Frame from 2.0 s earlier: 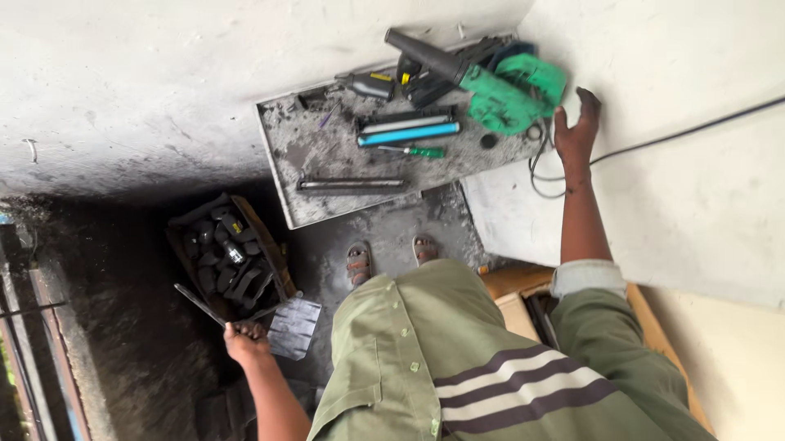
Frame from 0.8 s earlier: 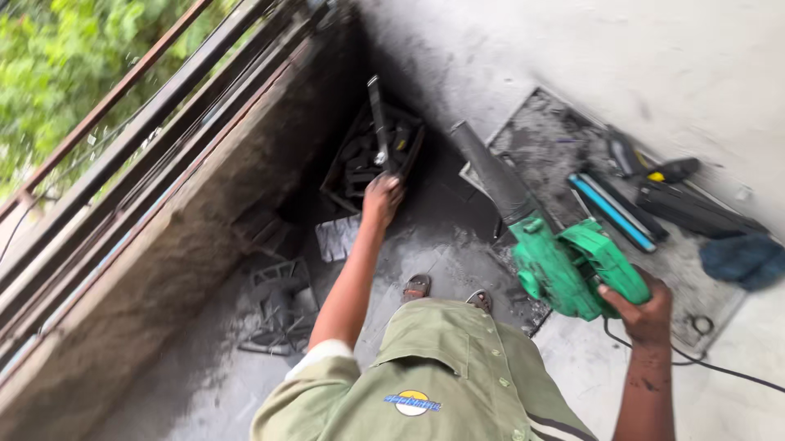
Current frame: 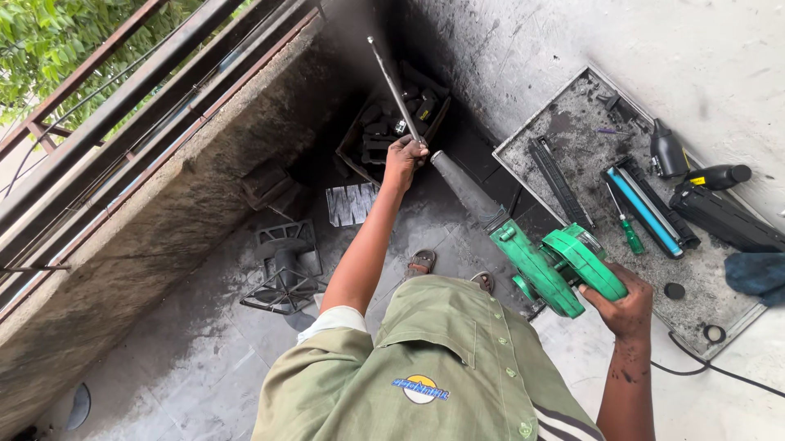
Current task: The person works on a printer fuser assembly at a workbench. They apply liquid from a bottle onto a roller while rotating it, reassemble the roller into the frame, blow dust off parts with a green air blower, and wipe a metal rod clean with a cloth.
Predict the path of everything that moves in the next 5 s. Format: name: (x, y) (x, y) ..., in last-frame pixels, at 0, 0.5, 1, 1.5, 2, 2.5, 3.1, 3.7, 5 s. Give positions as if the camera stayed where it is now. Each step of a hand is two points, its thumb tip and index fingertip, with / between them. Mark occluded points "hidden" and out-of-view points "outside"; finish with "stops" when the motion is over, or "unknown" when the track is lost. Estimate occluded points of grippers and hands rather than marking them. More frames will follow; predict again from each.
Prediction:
metal roller rod: (396, 96) (378, 105) (425, 88) (428, 86) (429, 100) (408, 104) (403, 110) (417, 118) (426, 157)
green air blower: (543, 261) (544, 264) (537, 264) (536, 263) (536, 266) (532, 270) (527, 268) (527, 264) (528, 243)
left hand: (431, 137)/(429, 135) (433, 139)/(425, 138) (418, 138)/(420, 122) (433, 135)/(437, 134) (431, 140)/(434, 140) (426, 138)/(423, 141) (417, 141)/(415, 141) (423, 156)/(427, 155) (430, 190)/(430, 192)
right hand: (583, 286)/(594, 267) (583, 290)/(591, 269) (578, 290)/(586, 269) (574, 288)/(582, 268) (572, 289)/(581, 271) (571, 294)/(579, 272) (564, 291)/(573, 271) (564, 287)/(574, 266) (563, 265)/(574, 248)

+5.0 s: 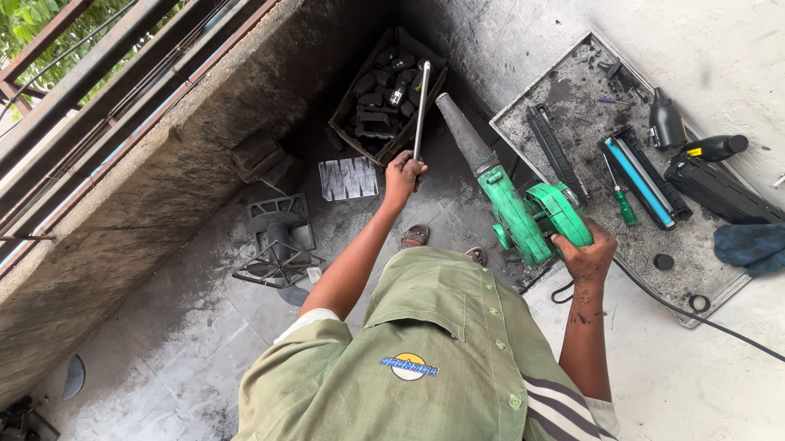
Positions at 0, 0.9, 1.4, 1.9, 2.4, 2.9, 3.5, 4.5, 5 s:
metal roller rod: (421, 123) (387, 70) (393, 64) (392, 92) (396, 87) (401, 86) (415, 137) (453, 109) (429, 129)
green air blower: (522, 212) (521, 239) (519, 233) (516, 234) (515, 230) (514, 230) (521, 232) (529, 238) (618, 284)
left hand: (424, 158)/(424, 160) (393, 80)/(407, 96) (406, 82)/(403, 87) (402, 84)/(407, 86) (413, 79)/(412, 84) (415, 83)/(417, 90) (427, 81)/(423, 76) (416, 65)/(431, 73) (377, 94)/(407, 108)
right hand: (556, 234)/(567, 217) (558, 259)/(571, 233) (556, 254)/(569, 229) (552, 256)/(565, 231) (553, 254)/(563, 229) (550, 253)/(562, 229) (561, 253)/(572, 231) (558, 272)/(574, 254) (639, 331)/(661, 320)

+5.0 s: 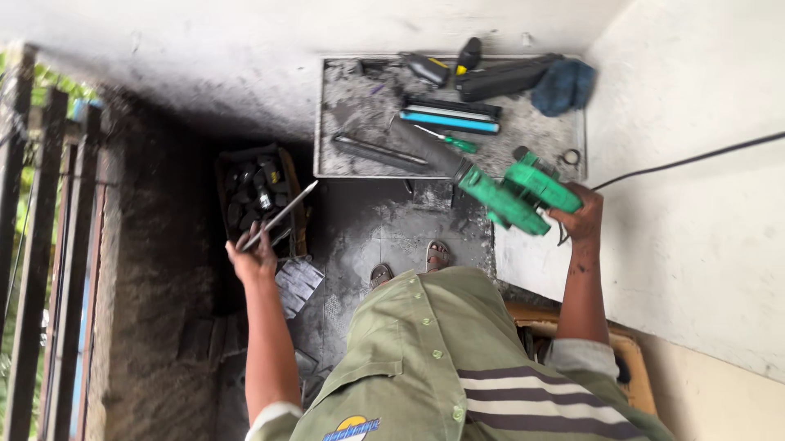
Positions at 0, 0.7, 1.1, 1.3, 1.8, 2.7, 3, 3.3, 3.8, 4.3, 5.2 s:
metal roller rod: (277, 218) (293, 235) (298, 204) (297, 189) (297, 184) (326, 160) (364, 130) (407, 49) (456, 54) (438, 57) (412, 57)
green air blower: (505, 192) (516, 133) (526, 124) (524, 128) (523, 123) stops
dark blue cloth: (563, 86) (563, 86) (563, 86) (563, 86) (563, 86) (562, 78) (538, 42) (417, 106) (443, 65) (417, 94) (378, 114)
left hand: (213, 233)/(244, 222) (234, 263)/(262, 246) (239, 224)/(267, 211) (238, 206)/(266, 193) (235, 208)/(260, 198) (259, 169)/(286, 163) (329, 108)/(330, 116) (406, 18)/(408, 30) (424, 113)/(424, 120) (410, 131)/(411, 136) (391, 129)/(395, 141)
right hand: (550, 210)/(555, 189) (551, 144)/(556, 128) (558, 125)/(565, 108) (557, 129)/(574, 100) (562, 114)/(577, 96) (576, 56)/(584, 52) (554, 32)/(552, 30) (413, 112)/(408, 94) (450, 58)/(450, 53) (418, 85)/(417, 89) (433, 102)/(393, 106)

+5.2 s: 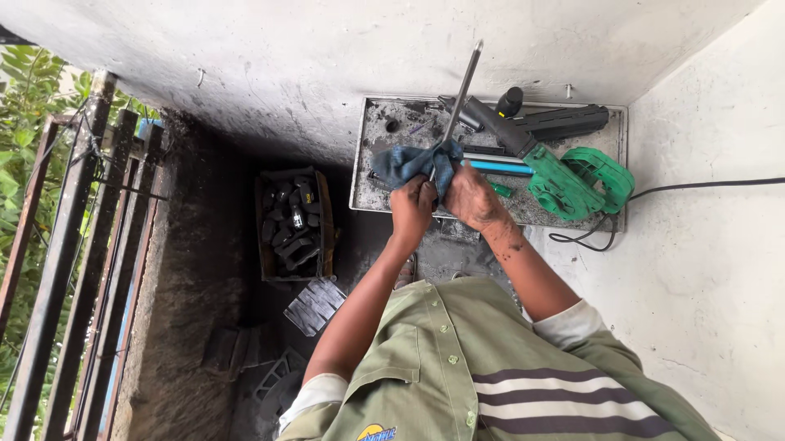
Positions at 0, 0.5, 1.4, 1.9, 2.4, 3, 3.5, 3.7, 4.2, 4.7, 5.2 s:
metal roller rod: (455, 115) (468, 129) (449, 171) (427, 116) (437, 111) (437, 166) (418, 183) (425, 198) (472, 182) (432, 173) (452, 141)
dark blue cloth: (417, 165) (425, 169) (486, 118) (437, 163) (454, 176) (471, 128) (461, 195) (465, 211) (427, 187) (437, 157) (445, 126)
left hand: (428, 181)/(431, 192) (438, 197)/(437, 201) (395, 221)/(393, 223) (414, 182)/(417, 186) (428, 180)/(432, 183) (410, 198)/(411, 206) (373, 187)/(364, 148) (376, 174)/(368, 125) (400, 185)/(415, 146) (380, 172)/(389, 155) (388, 140)/(428, 142)
right hand: (472, 163)/(432, 160) (436, 149)/(433, 157) (536, 102)/(504, 98) (441, 157)/(434, 142) (448, 167)/(450, 153) (482, 103)/(464, 112) (463, 191)/(468, 174) (467, 216)/(475, 205) (439, 191)/(439, 190) (432, 149)/(438, 153) (430, 123)/(422, 119)

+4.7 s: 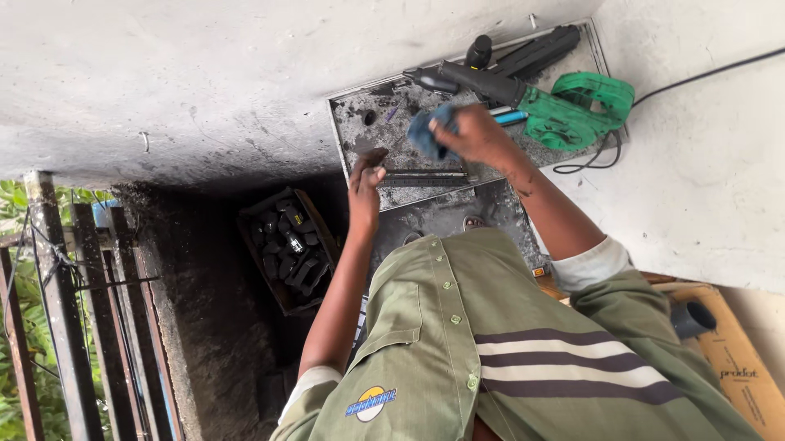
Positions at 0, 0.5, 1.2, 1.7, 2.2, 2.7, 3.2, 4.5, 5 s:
metal roller rod: (435, 149) (441, 109) (375, 182) (391, 205) (378, 211) (356, 259) (350, 220) (380, 178) (376, 179)
dark blue cloth: (432, 131) (435, 97) (483, 166) (521, 119) (566, 62) stops
small roller end cap: hidden hidden hidden hidden hidden hidden (391, 88) (440, 128) (434, 126)
left hand: (381, 167)/(382, 146) (376, 132)/(416, 120) (282, 202)/(328, 198) (321, 212)/(354, 219) (307, 243)/(339, 242) (289, 314)/(322, 299) (328, 220)/(338, 218) (431, 142)/(418, 119) (430, 140)/(419, 121)
right hand: (429, 126)/(435, 127) (425, 99)/(412, 99) (500, 156)/(506, 152) unknown

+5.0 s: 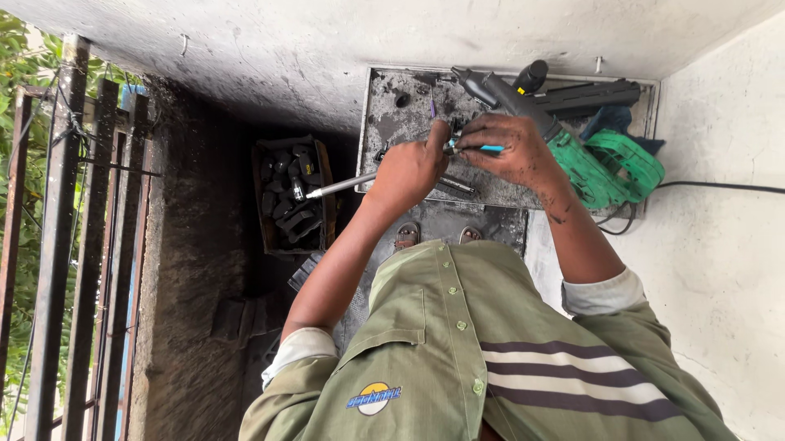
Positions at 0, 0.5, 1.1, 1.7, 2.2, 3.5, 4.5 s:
metal roller rod: (379, 173) (386, 175) (340, 196) (334, 222) (336, 215) (382, 141) (414, 143)
small roller end cap: hidden hidden hidden hidden hidden (455, 144) (485, 134)
left hand: (444, 156)/(440, 134) (446, 154)/(453, 124) (289, 162)/(275, 159) (277, 211)/(273, 214) (281, 201)/(276, 204) (313, 131)/(307, 137) (338, 152)/(334, 150)
right hand: (462, 157)/(461, 142) (463, 146)/(461, 135) (433, 102)/(436, 100) (417, 86)/(416, 83) (401, 90)/(408, 89) (457, 154)/(465, 149) (484, 141)/(486, 126)

